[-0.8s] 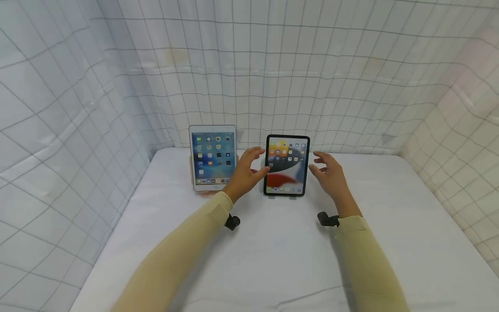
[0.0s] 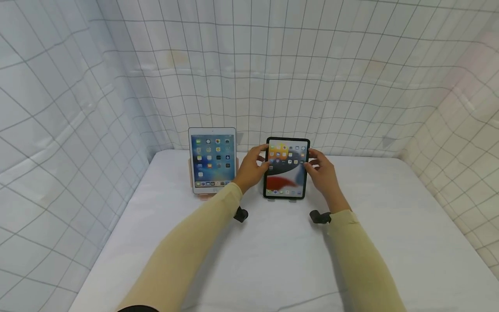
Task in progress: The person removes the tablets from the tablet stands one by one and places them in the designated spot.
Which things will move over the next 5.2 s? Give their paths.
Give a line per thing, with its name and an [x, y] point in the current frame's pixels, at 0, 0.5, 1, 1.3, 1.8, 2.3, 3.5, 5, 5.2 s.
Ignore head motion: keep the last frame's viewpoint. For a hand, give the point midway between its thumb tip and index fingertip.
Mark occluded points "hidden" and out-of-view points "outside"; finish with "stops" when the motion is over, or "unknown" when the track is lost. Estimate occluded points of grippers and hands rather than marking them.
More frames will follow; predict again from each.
black tablet: [287, 168] [287, 168] [287, 163] [286, 165] [286, 173] [285, 183] [306, 221] [313, 235] [314, 236]
left hand: [261, 154] [259, 153] [259, 149] [258, 149] [256, 155] [254, 164] [274, 200] [282, 215] [283, 213]
right hand: [299, 157] [299, 154] [301, 149] [301, 151] [301, 156] [301, 165] [316, 200] [320, 216] [322, 212]

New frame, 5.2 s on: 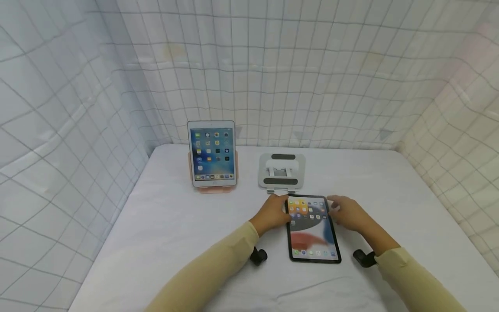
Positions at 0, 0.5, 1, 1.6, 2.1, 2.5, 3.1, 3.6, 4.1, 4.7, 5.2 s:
white tablet: [212, 154] [212, 154] [212, 154] [212, 154] [213, 154] [213, 154] [212, 153] [214, 155] [216, 161] [221, 179] [227, 197]
left hand: [281, 205] [241, 186] [187, 156] [182, 142] [185, 139] [183, 139] [182, 136] [181, 137] [184, 143] [189, 158] [197, 175]
right hand: [320, 204] [292, 177] [252, 158] [227, 139] [224, 138] [225, 138] [225, 135] [228, 136] [232, 142] [237, 157] [241, 174]

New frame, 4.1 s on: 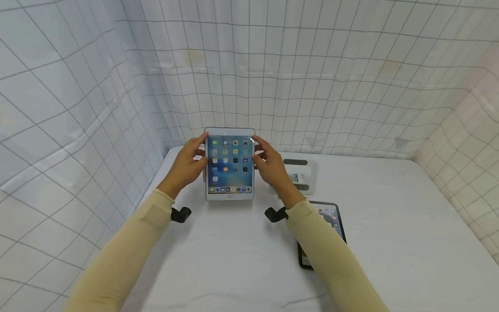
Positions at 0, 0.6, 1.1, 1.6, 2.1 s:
white tablet: [230, 164] [234, 181] [239, 199] [243, 218] [244, 230]
left hand: [200, 145] [203, 160] [210, 177] [215, 196] [216, 209]
right hand: [245, 146] [250, 161] [253, 177] [257, 195] [256, 205]

